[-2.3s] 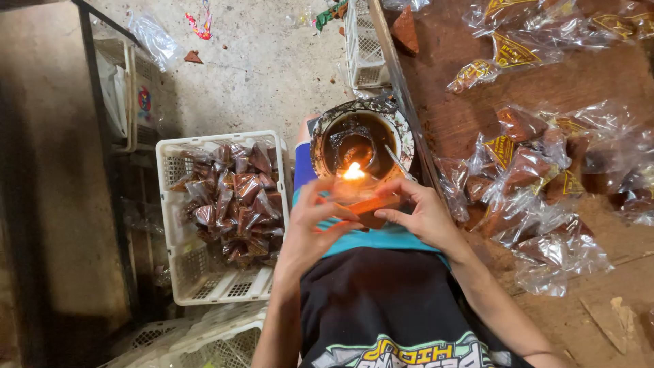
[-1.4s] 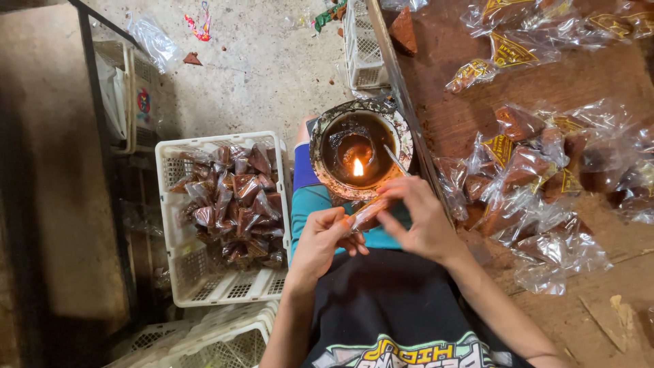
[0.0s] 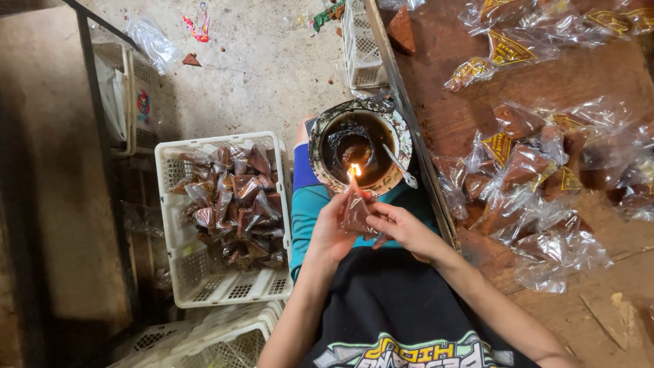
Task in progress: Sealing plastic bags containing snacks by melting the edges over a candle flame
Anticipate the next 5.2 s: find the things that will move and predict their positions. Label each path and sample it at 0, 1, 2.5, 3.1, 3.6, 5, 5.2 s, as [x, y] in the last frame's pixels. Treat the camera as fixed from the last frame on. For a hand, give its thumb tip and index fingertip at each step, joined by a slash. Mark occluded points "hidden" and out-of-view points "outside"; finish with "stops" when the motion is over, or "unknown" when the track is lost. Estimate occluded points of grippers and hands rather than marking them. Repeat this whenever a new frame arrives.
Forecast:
clear bag with brown triangular snack: [450, 182] [450, 182] [378, 202] [368, 205] [373, 210] [362, 212] [369, 207]
left hand: [347, 183]/[366, 191] [366, 233]/[368, 213] [367, 206]/[350, 217] [354, 209]/[359, 197] [361, 218]/[339, 234] [355, 190]/[349, 200] [360, 210]/[351, 218]
right hand: [363, 215]/[354, 217] [366, 229]/[362, 209] [388, 214]/[382, 178] [381, 209]/[390, 201] [379, 219]/[386, 203] [370, 228]/[362, 207] [382, 209]/[382, 183]

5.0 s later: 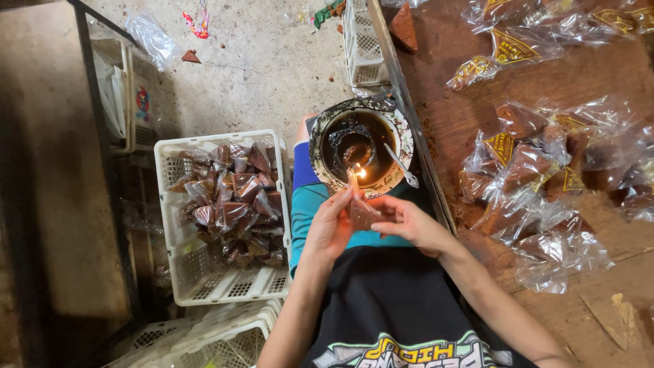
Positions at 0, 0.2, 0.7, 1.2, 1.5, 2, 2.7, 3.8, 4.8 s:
clear bag with brown triangular snack: [363, 212] [370, 206] [343, 219] hidden hidden hidden hidden hidden hidden
clear bag with brown triangular snack: [521, 120] [521, 120] [521, 120] [515, 111] [456, 156] [380, 200] [371, 224] [373, 205] [357, 212]
left hand: [355, 190]/[350, 200] [360, 210]/[351, 218] [345, 228]/[344, 213] [301, 213]/[295, 201] [356, 210]/[341, 184] [371, 196]/[370, 203] [349, 197]/[361, 202] [356, 204]/[343, 214] [358, 186]/[363, 195]
right hand: [370, 228]/[363, 206] [383, 209]/[382, 183] [380, 213]/[376, 192] [507, 124]/[529, 105] [430, 162]/[445, 147] [387, 201]/[383, 171] [433, 208]/[366, 188] [383, 194]/[391, 196] [367, 207]/[354, 217]

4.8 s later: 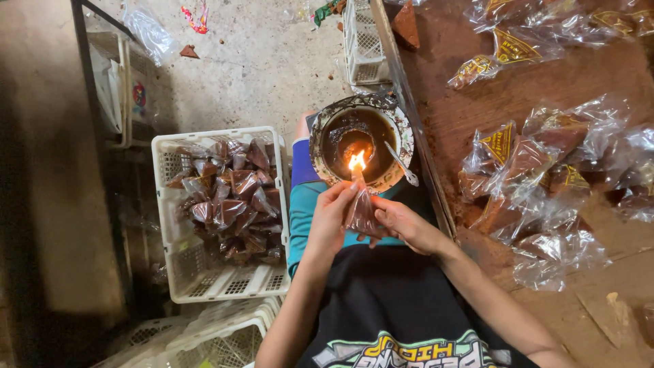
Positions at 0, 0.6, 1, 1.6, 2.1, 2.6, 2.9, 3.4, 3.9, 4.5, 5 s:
clear bag with brown triangular snack: [360, 210] [369, 206] [357, 223] hidden hidden hidden hidden hidden hidden hidden hidden
clear snack bag with yellow label: [474, 71] [474, 71] [474, 71] [476, 78] [376, 182] [364, 216] [365, 198] [368, 197] [355, 203] [356, 213] [354, 214]
left hand: [359, 185]/[364, 194] [354, 187]/[347, 198] [359, 225]/[361, 209] [295, 212]/[281, 199] [382, 191]/[372, 178] [355, 184]/[347, 192] [367, 215]/[349, 208] [346, 193]/[333, 206] [343, 203]/[325, 208] [353, 184]/[355, 194] [357, 183]/[355, 202]
right hand: [369, 205]/[355, 215] [376, 208]/[371, 186] [360, 232]/[353, 206] [478, 84]/[485, 70] [383, 178]/[390, 160] [363, 214]/[369, 218] [371, 203]/[380, 198] [385, 190]/[394, 192] [357, 213]/[359, 195] [362, 197]/[353, 221] [353, 211]/[357, 236]

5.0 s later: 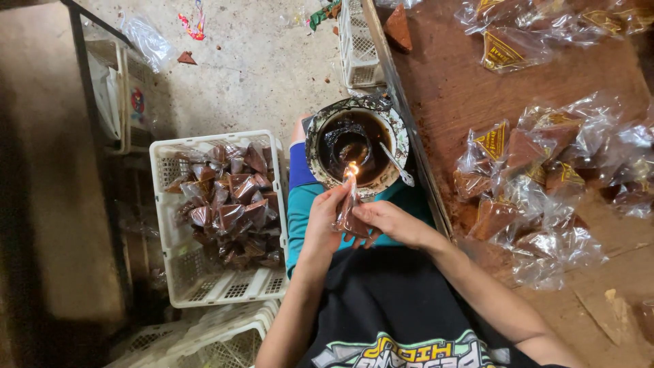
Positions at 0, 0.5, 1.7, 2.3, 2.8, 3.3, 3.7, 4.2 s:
clear snack bag with yellow label: [349, 213] [367, 203] hidden hidden hidden hidden hidden hidden
clear snack bag with yellow label: [506, 50] [506, 50] [505, 46] [377, 202] [363, 197] [365, 217] [364, 217] [366, 224]
left hand: [353, 182]/[351, 201] [358, 213]/[347, 221] [318, 213]/[314, 204] [384, 214]/[371, 193] [356, 197]/[341, 194] [128, 359]/outside [241, 240]/[259, 238] [309, 254]/[267, 260]
right hand: [349, 210]/[354, 234] [365, 202]/[368, 179] [521, 54]/[527, 59] [379, 182]/[380, 179] [378, 186]/[376, 178] [393, 199]/[392, 195] [399, 195]/[399, 191] [401, 207]/[402, 202]

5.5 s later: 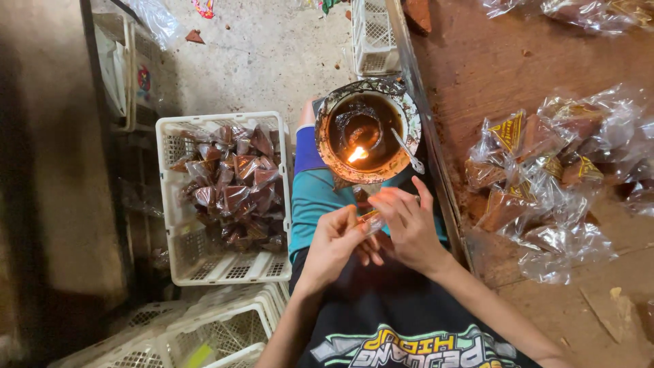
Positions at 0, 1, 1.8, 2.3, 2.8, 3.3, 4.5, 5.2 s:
clear snack bag with yellow label: [370, 222] [361, 200] [359, 217] [242, 187] [237, 199] stops
clear snack bag with yellow label: [506, 4] [506, 4] [506, 4] [506, 4] [495, 53] [486, 93] [397, 215] [370, 194]
loose clear bag with brown snack: [567, 6] [567, 6] [567, 6] [567, 6] [534, 18] [504, 29] stops
left hand: [371, 221]/[352, 238] [360, 172]/[364, 183] [362, 214]/[353, 221] [233, 224]/[221, 226] [260, 217]/[253, 241] [289, 187]/[276, 210] [392, 236]/[394, 190] [352, 197]/[330, 200]
right hand: [366, 225]/[373, 200] [365, 220]/[361, 222] [362, 218]/[364, 207] [432, 52]/[435, 43] unknown

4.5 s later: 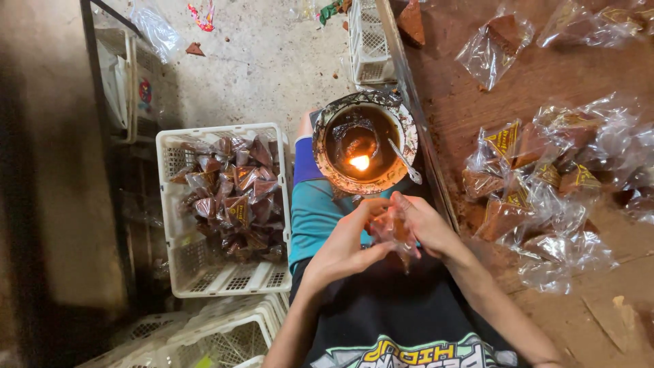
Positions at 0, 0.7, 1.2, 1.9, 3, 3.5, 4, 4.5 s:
clear snack bag with yellow label: [393, 230] [367, 209] [375, 208] [370, 208] [377, 213] [350, 229] [217, 160] [217, 160]
clear bag with brown triangular snack: [532, 144] [532, 144] [532, 144] [532, 144] [532, 144] [532, 144] [536, 142] [393, 201]
left hand: [391, 247]/[392, 201] [350, 209]/[329, 212] [352, 208]/[348, 219] [317, 198]/[308, 213] [370, 225]/[365, 228] [355, 245]/[357, 223] [300, 210]/[289, 195] [392, 216]/[391, 185]
right hand: [391, 189]/[382, 216] [384, 203]/[386, 205] [393, 192]/[395, 199] [366, 221]/[366, 209] [374, 225]/[369, 190] [384, 223]/[363, 214] [525, 165]/[523, 158] [398, 200]/[414, 209]

